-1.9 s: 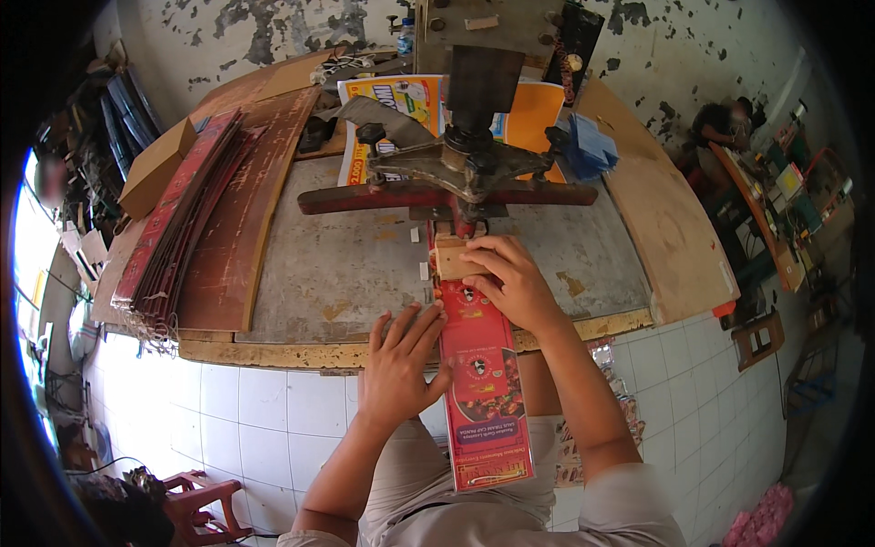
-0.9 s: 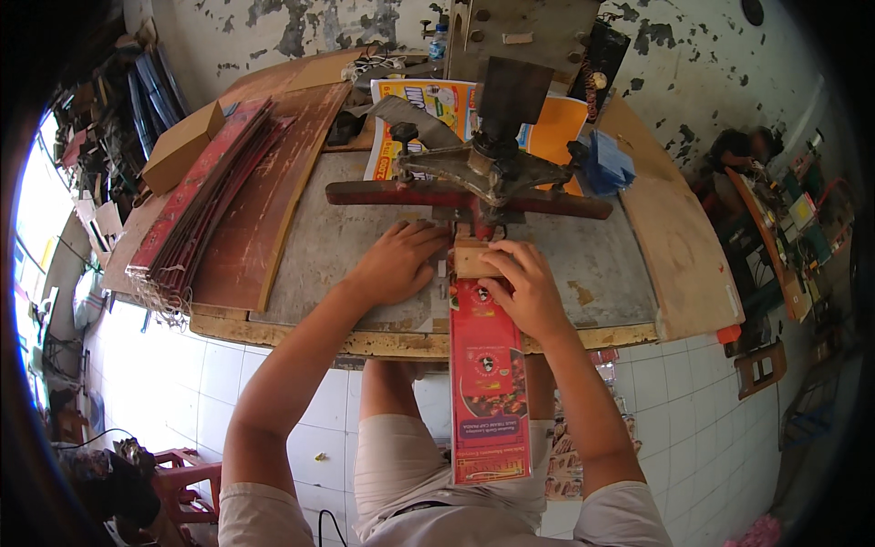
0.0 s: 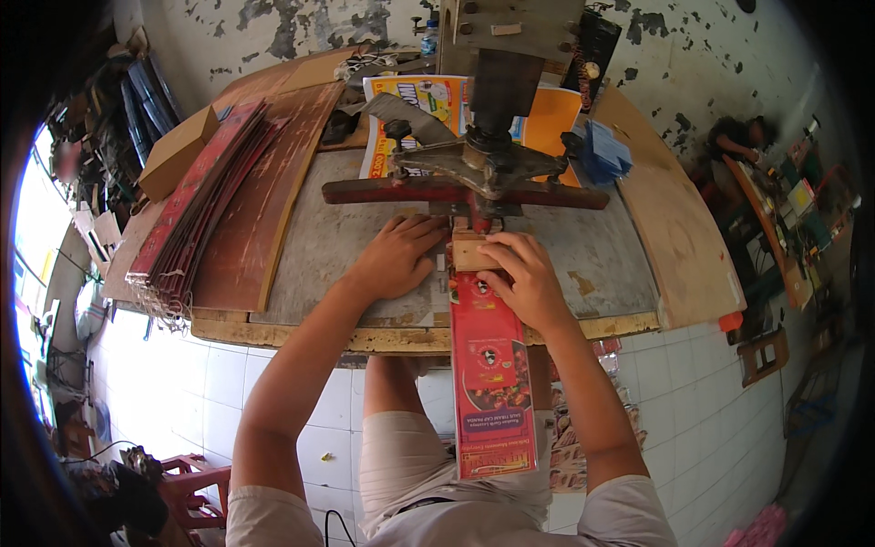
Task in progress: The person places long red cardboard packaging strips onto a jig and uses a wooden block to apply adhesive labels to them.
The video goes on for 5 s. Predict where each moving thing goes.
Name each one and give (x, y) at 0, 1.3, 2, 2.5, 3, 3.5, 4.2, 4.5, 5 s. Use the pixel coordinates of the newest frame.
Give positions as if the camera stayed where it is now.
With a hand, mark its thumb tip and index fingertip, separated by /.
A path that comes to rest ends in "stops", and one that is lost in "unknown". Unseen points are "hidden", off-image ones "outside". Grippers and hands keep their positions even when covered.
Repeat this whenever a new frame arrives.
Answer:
wooden block: (473, 252) (471, 247) (479, 251) (640, 277) (679, 282) stops
left hand: (421, 261)/(443, 227) (414, 262)/(437, 232) (441, 313)/(449, 274) (405, 355)/(398, 327) (409, 354)/(397, 332) (408, 355)/(396, 335) (409, 355)/(399, 333) (410, 355)/(402, 330) (413, 354)/(405, 328)
right hand: (485, 274)/(486, 249) (504, 258)/(504, 240) (496, 277)/(502, 258) (642, 309)/(652, 297) (635, 315)/(647, 299) (592, 341)/(606, 314) (592, 340)/(606, 315) (591, 345)/(602, 319) (525, 415)/(534, 372)

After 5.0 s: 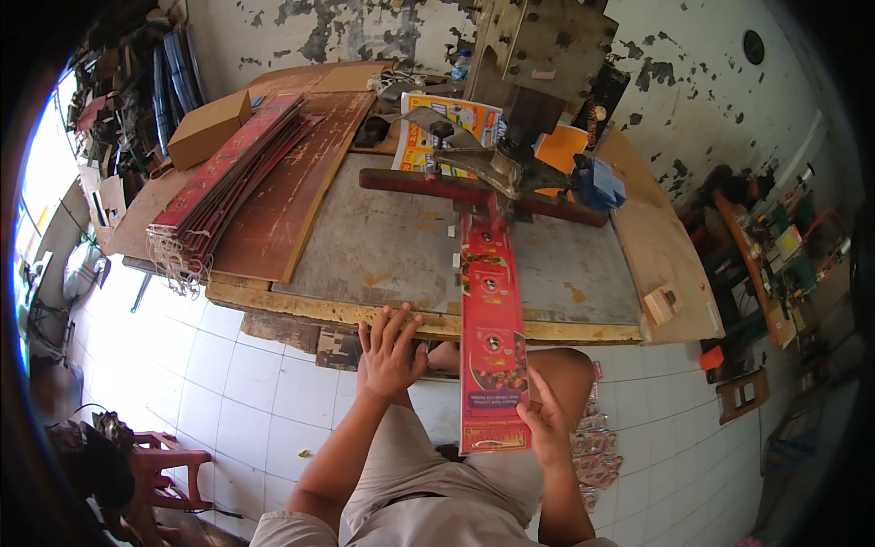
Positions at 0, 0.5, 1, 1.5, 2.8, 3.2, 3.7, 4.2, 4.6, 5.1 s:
wooden block: (660, 304) (660, 304) (660, 304) (660, 304) (660, 304) (660, 304) (662, 302) (605, 292) (568, 298) (568, 298)
long red cardboard packaging strip: (492, 330) (489, 288) (490, 286) (490, 291) (490, 290) (492, 291) (494, 292) (492, 291) stops
left hand: (418, 345)/(415, 318) (456, 328)/(458, 293) (461, 332)/(463, 294) (459, 331)/(463, 292) (461, 331)/(465, 291) (460, 331)/(464, 290) (461, 331)/(465, 293) (458, 331)/(462, 294) (457, 330)/(461, 294) (451, 331)/(460, 293)
right hand: (520, 405)/(528, 369) (512, 351)/(522, 319) (510, 345)/(523, 314) (510, 339)/(521, 313) (511, 341)/(522, 313) (512, 341)/(521, 313) (647, 307)/(657, 292) (593, 325)/(601, 304) (638, 287)/(650, 274) (644, 285)/(646, 282)

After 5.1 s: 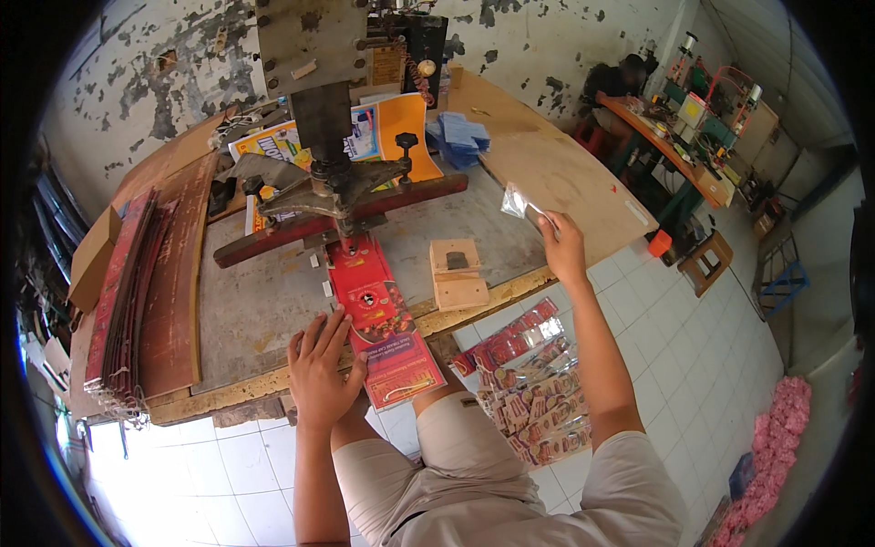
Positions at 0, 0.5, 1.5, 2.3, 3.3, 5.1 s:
small clear plastic sheet: (521, 205) (442, 231) (455, 254) (458, 259) (459, 260) hidden
right hand: (542, 219)/(544, 214) (467, 241)/(462, 227) (463, 271)/(456, 248) (458, 273)/(447, 244) (458, 273)/(444, 242) (472, 313)/(468, 285)

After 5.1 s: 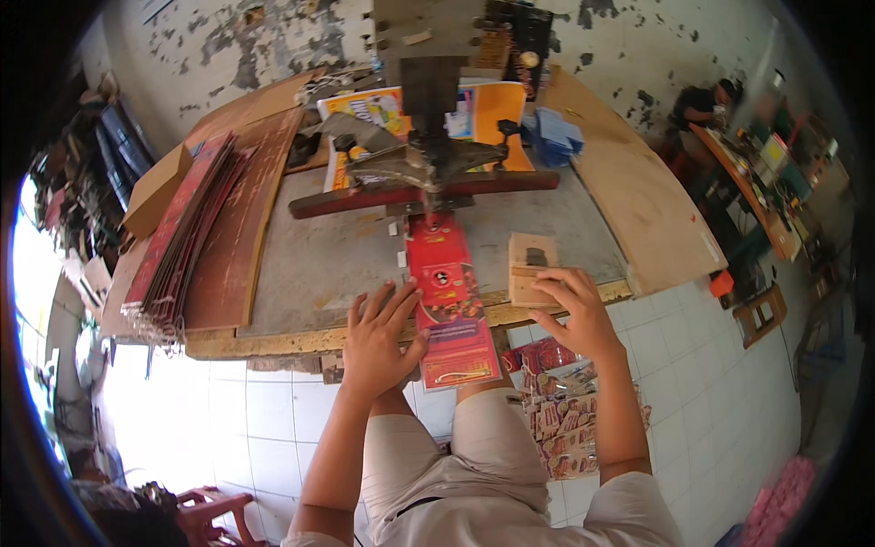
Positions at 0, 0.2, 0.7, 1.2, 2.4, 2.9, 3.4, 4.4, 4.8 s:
wooden block: (533, 269) (531, 269) (450, 287) (430, 236) (431, 243) (430, 243) (428, 242) (435, 242) (435, 240)
left hand: (421, 334)/(414, 293) (421, 335)/(414, 294) (424, 332)/(415, 292) (424, 334)/(415, 293) (422, 338)/(415, 295) (417, 340)/(412, 297) (415, 337)/(412, 297) (412, 324)/(410, 287) (393, 265)/(402, 237)
right hand: (538, 312)/(540, 283) (542, 311)/(535, 287) (476, 328)/(464, 299) (443, 266)/(433, 243) (442, 266)/(445, 240) (469, 253)/(470, 230) (462, 254)/(463, 229) (468, 252)/(464, 228) (473, 252)/(465, 225)

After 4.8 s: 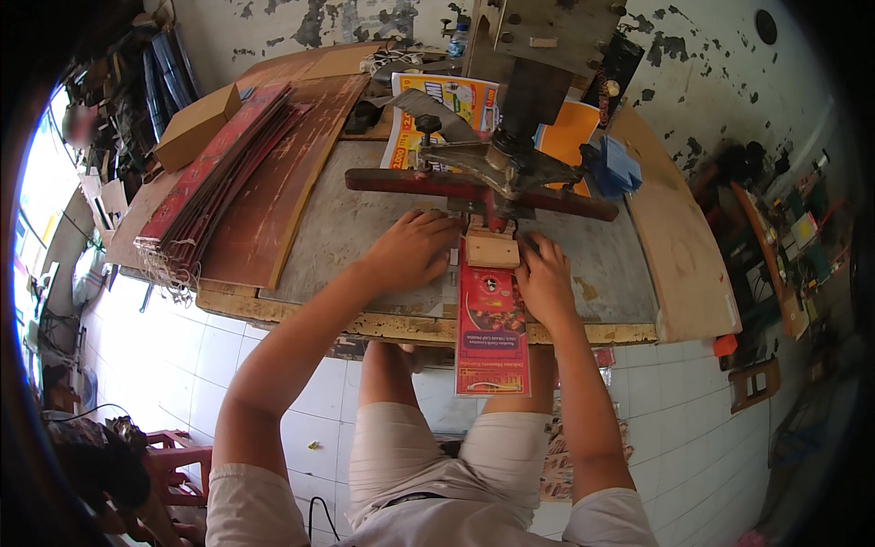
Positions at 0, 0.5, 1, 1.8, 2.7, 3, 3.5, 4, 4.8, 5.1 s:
wooden block: (491, 245) (492, 246) (489, 244) (521, 316) (675, 287) (675, 287) (675, 287) (675, 287) (681, 288) (675, 280)
left hand: (442, 259)/(457, 233) (440, 259)/(456, 233) (437, 260)/(451, 230) (445, 379)/(459, 346) (404, 345)/(391, 318) (405, 344)/(390, 319) (405, 345)/(391, 319) (404, 345)/(391, 320) (401, 341)/(395, 314) (397, 338)/(388, 311)
right hand: (520, 264)/(519, 236) (521, 265)/(519, 238) (523, 258)/(523, 235) (531, 359)/(552, 323) (616, 338)/(620, 311) (617, 338)/(618, 313) (615, 338)/(617, 314) (604, 345)/(616, 322) (656, 297)/(675, 284) (640, 261)/(658, 243)

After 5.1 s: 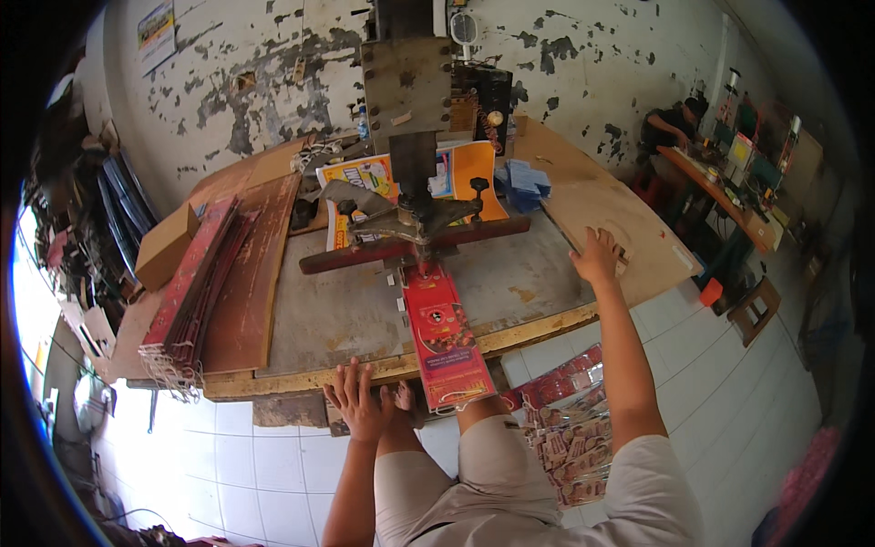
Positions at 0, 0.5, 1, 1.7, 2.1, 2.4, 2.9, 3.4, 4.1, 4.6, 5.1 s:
stack of bluish clear plastic sheets: hidden hidden (524, 177) (538, 358) (402, 433) (419, 443) (460, 436) (445, 434) (451, 441) (456, 441) (378, 442)
left hand: (382, 387)/(366, 366) (379, 392)/(364, 368) (379, 388)/(360, 372) (449, 399)/(435, 364) (371, 428)/(362, 385) (464, 482)/(431, 413) (494, 469)/(472, 406) (485, 475)/(454, 399) (487, 487)/(463, 408) (488, 489)/(468, 412) (396, 460)/(375, 402)
right hand: (576, 254)/(587, 232) (589, 263)/(595, 246) (508, 190)/(516, 179) (602, 313)/(584, 313) (457, 479)/(457, 469) (445, 506)/(427, 477) (496, 449)/(466, 429) (478, 442)/(463, 434) (473, 445)/(464, 439) (482, 447)/(473, 437) (515, 400)/(513, 403)

